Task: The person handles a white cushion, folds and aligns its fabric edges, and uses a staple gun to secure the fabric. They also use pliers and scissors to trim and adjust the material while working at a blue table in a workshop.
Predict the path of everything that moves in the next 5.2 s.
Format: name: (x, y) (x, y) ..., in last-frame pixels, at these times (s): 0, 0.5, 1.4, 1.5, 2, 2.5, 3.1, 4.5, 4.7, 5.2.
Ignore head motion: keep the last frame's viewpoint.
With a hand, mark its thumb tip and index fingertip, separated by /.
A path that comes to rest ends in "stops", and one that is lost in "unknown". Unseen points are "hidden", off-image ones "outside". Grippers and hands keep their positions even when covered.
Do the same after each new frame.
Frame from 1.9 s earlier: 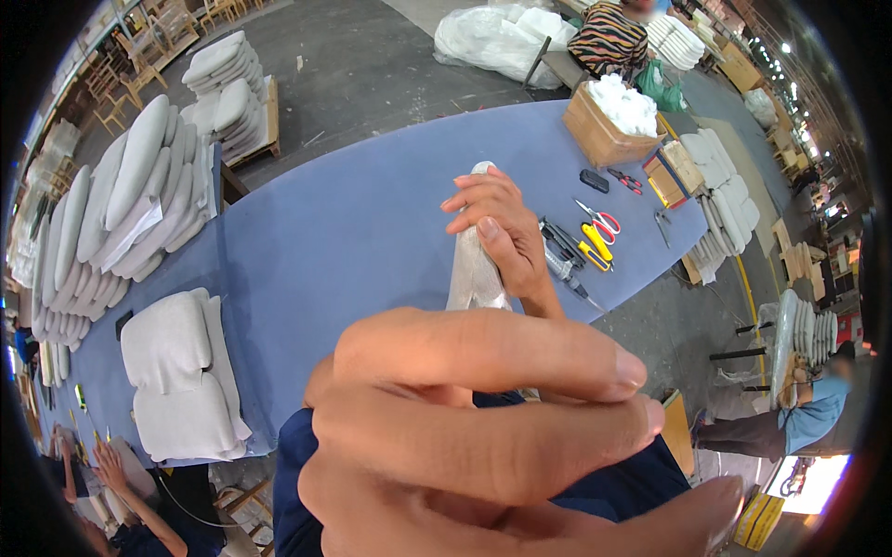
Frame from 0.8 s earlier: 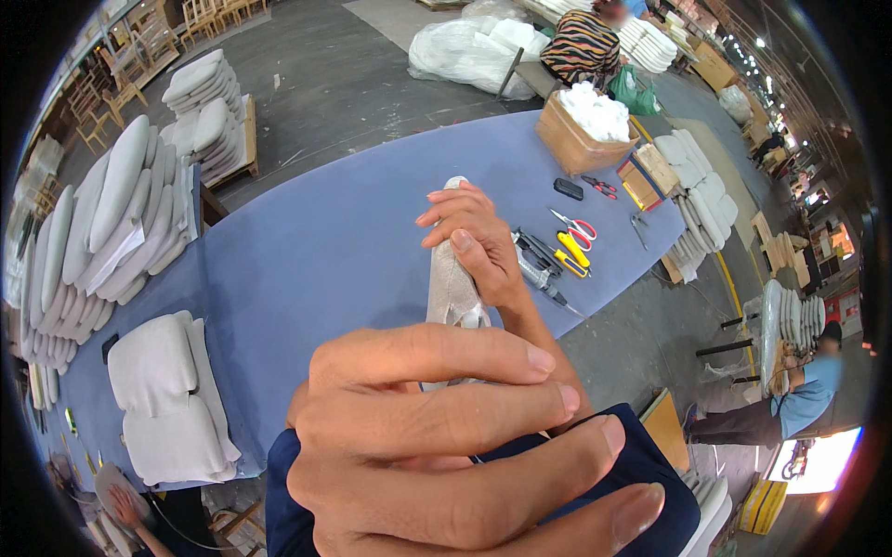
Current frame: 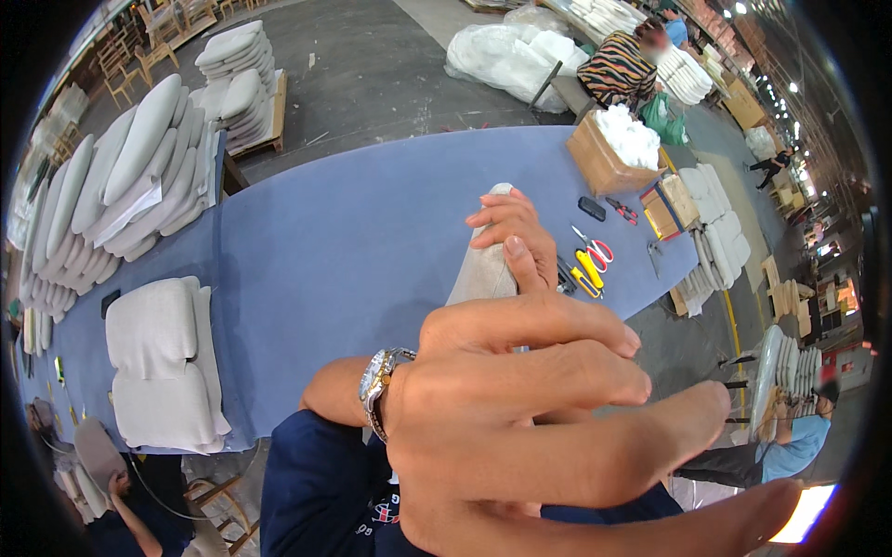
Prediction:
white fabric-covered cushion: (482, 276) (480, 281) (490, 225) (498, 225) (518, 207) (482, 314) (474, 314) (512, 281) (520, 280) (511, 259)
left hand: (683, 488)/(669, 411) (663, 534)/(713, 455) outside outside unknown
right hand: (504, 240)/(476, 247) (518, 238)/(485, 246) (540, 245)/(506, 248) (548, 248)/(514, 248) (559, 248)/(528, 247) (562, 249)/(531, 248) (544, 244)/(511, 241) (567, 181)/(531, 189) (582, 183)/(551, 186) (582, 194)/(560, 193)

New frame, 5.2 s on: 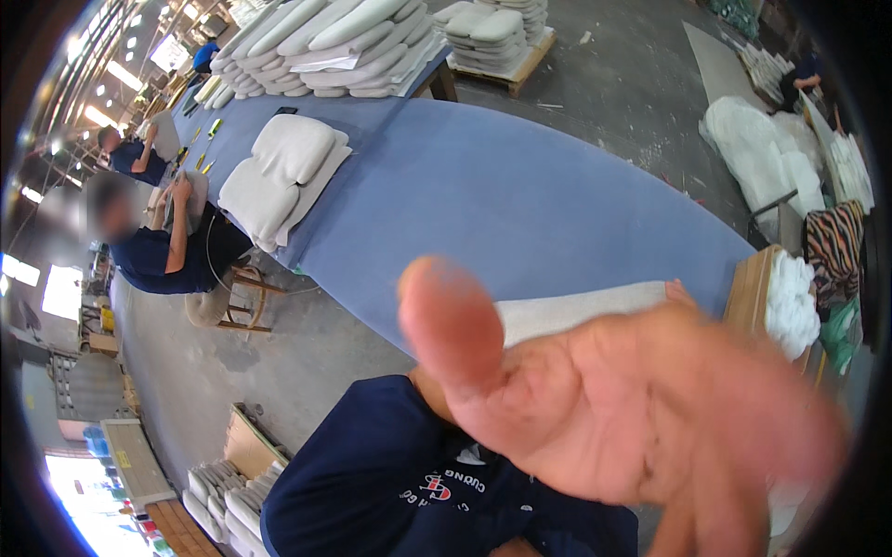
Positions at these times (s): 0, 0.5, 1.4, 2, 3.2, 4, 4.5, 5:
white fabric-covered cushion: (571, 309) (580, 330) (520, 345) (526, 342) (535, 328) (546, 292) (531, 272) (538, 281)
left hand: (412, 316)/(785, 390) (529, 352)/(539, 311) (500, 313)/(483, 328) (530, 318)/(527, 307) (573, 208)/(572, 226) (603, 210)/(583, 238) (562, 205)/(561, 195) (535, 194)/(543, 197)
right hand: (686, 314)/(669, 295) (684, 305)/(663, 287) (583, 288)/(594, 262) (592, 275)/(595, 265) (582, 199)/(585, 207) (595, 217)/(598, 224) (570, 203)/(568, 210) (578, 245)/(579, 240)

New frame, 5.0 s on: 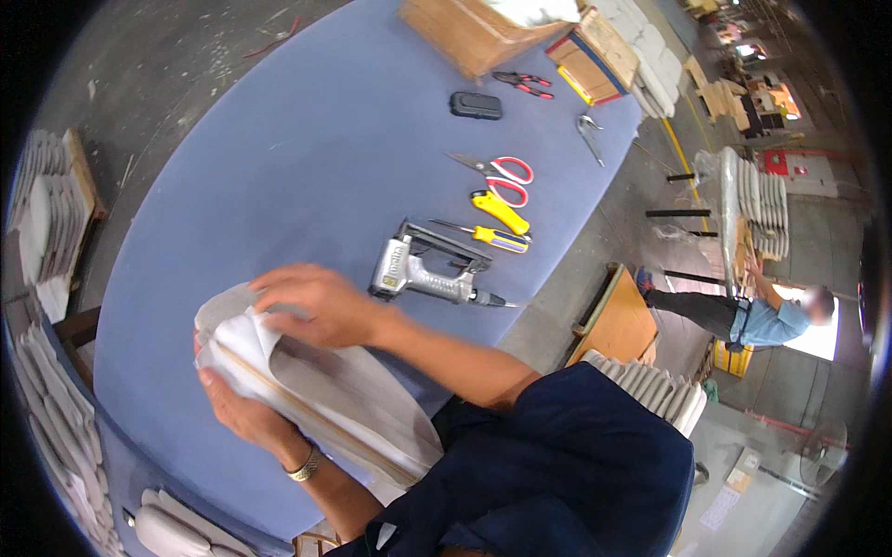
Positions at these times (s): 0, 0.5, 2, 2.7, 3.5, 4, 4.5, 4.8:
white fabric-covered cushion: (323, 390) (330, 370) (314, 357) (290, 370) (304, 349) (302, 349) (314, 358) (320, 351)
red and black pliers: (524, 84) (524, 84) (217, 249) (235, 293) (241, 277) (260, 301) (303, 313) (306, 302)
left hand: (200, 376)/(203, 340) (189, 294)/(225, 285) (228, 298)/(209, 287) (229, 314)/(219, 292) (212, 261)/(239, 250) (224, 256)/(244, 261) (254, 254)/(259, 261) (231, 236)/(265, 251)
right hand: (274, 319)/(266, 306) (516, 137)/(517, 113) (296, 230)/(305, 250) (276, 272)/(303, 281) (289, 252)/(305, 266) (288, 260)/(302, 305) (330, 283)/(349, 333) (331, 271)/(358, 305)

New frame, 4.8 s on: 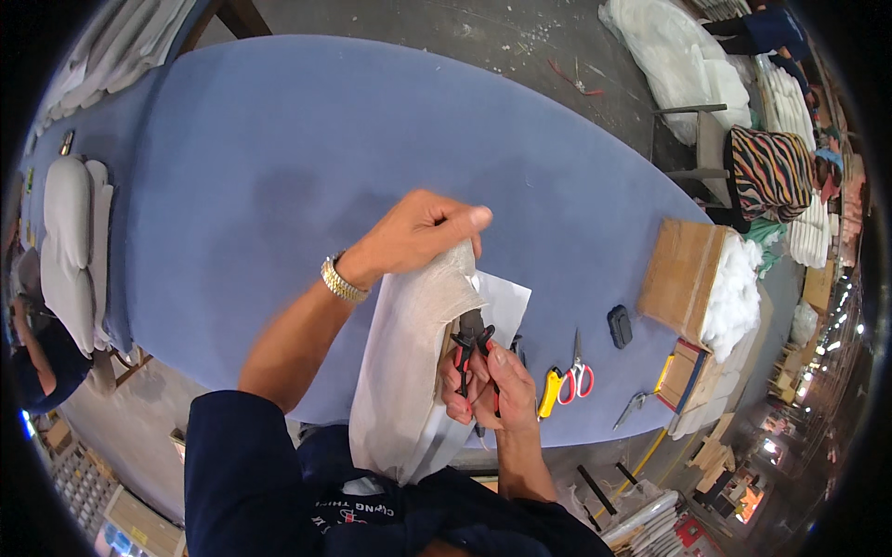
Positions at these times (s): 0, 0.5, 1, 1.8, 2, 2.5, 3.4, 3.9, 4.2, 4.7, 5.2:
white fabric-covered cushion: (414, 359) (427, 339) (435, 339) outside (336, 552) (250, 479) (188, 432) (177, 479) (151, 438) (186, 436) (227, 444)
red and black pliers: (472, 345) (504, 322) (510, 387) (351, 483) (336, 481) (419, 395) (429, 401) stops
left hand: (480, 221)/(469, 253) (445, 175)/(448, 223) (434, 121)/(455, 170) outside/(286, 519) outside/(252, 514) (181, 540)/(144, 473) (131, 472)/(108, 433) (133, 444)/(100, 416) (95, 435)/(92, 361) (164, 472)/(140, 401) (206, 504)/(140, 363)
right hand: (503, 348)/(480, 378) (522, 318)/(502, 351) (494, 440)/(475, 420) (340, 519)/(355, 500) (350, 514)/(354, 498) (410, 402)/(420, 372) (276, 319)/(270, 325) (84, 428)/(116, 413) (65, 312)/(107, 299) (112, 305)/(163, 305) (153, 340)/(207, 313)

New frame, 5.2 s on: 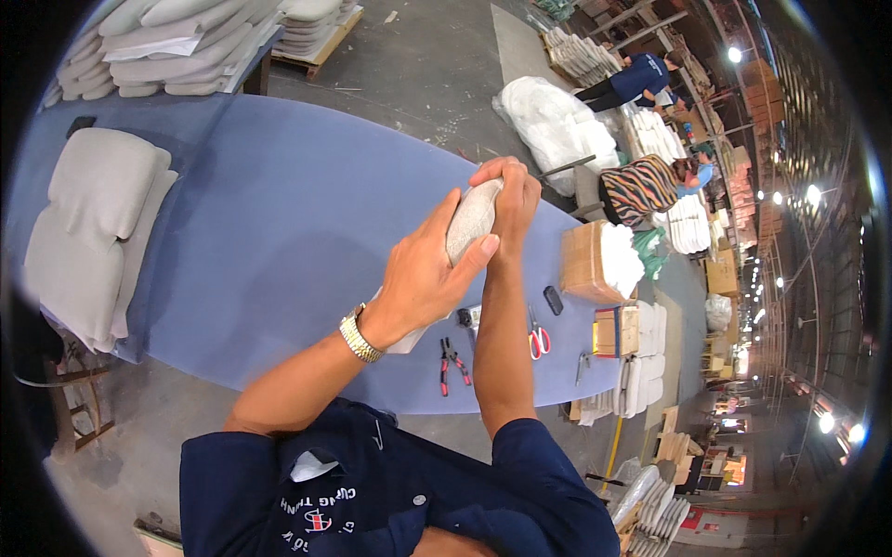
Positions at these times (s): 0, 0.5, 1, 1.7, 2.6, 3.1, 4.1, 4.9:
white fabric-covered cushion: (460, 251) (456, 288) (470, 295) (395, 303) (416, 308) (419, 285) (388, 298) (422, 294)
left hand: (486, 245)/(454, 190) (508, 254)/(493, 186) (465, 287)/(478, 247) (393, 216)/(387, 218) (406, 200)/(403, 197) (424, 184)/(422, 210) (359, 198)/(367, 208) (414, 223)/(413, 218)
right hand: (507, 166)/(475, 185) (529, 195)/(493, 187) (549, 199)/(512, 195) (416, 212)/(417, 187) (409, 184)/(411, 187) (428, 189)/(425, 193) (377, 186)/(373, 194) (420, 209)/(417, 216)

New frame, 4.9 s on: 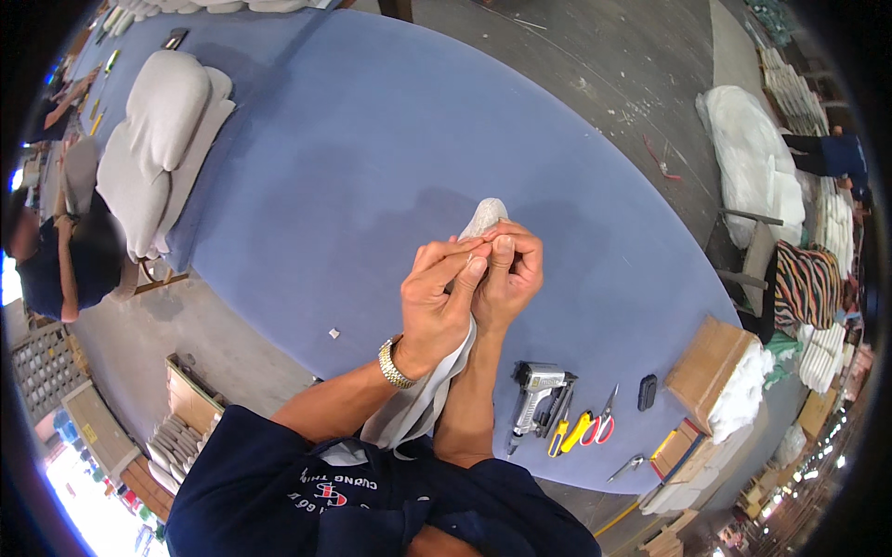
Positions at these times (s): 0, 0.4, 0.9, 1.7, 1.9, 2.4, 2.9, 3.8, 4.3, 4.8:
white fabric-covered cushion: (435, 369) (466, 338) (491, 356) (508, 339) (507, 346) (501, 343) (497, 340) (495, 320) (493, 315) (489, 350)
silver pneumatic staple gun: (538, 395) (538, 395) (549, 398) (568, 402) (634, 384) (603, 322) (599, 308) (594, 291) (589, 280) (594, 279)
left hand: (477, 261)/(485, 248) (521, 216)/(544, 218) (561, 267)/(578, 245) (557, 293)/(580, 234) (561, 302)/(584, 240) (554, 314)/(591, 243) (558, 315)/(593, 243) (602, 245)/(557, 264) (597, 246)/(557, 267) (595, 227)/(574, 259)
right hand: (502, 237)/(495, 245) (540, 265)/(532, 272) (564, 335)/(574, 328) (551, 404)/(590, 379) (602, 399)/(646, 362) (594, 364)/(602, 292) (605, 365)/(599, 284) (591, 340)/(594, 275) (589, 330)/(590, 267) (595, 324)/(596, 253)

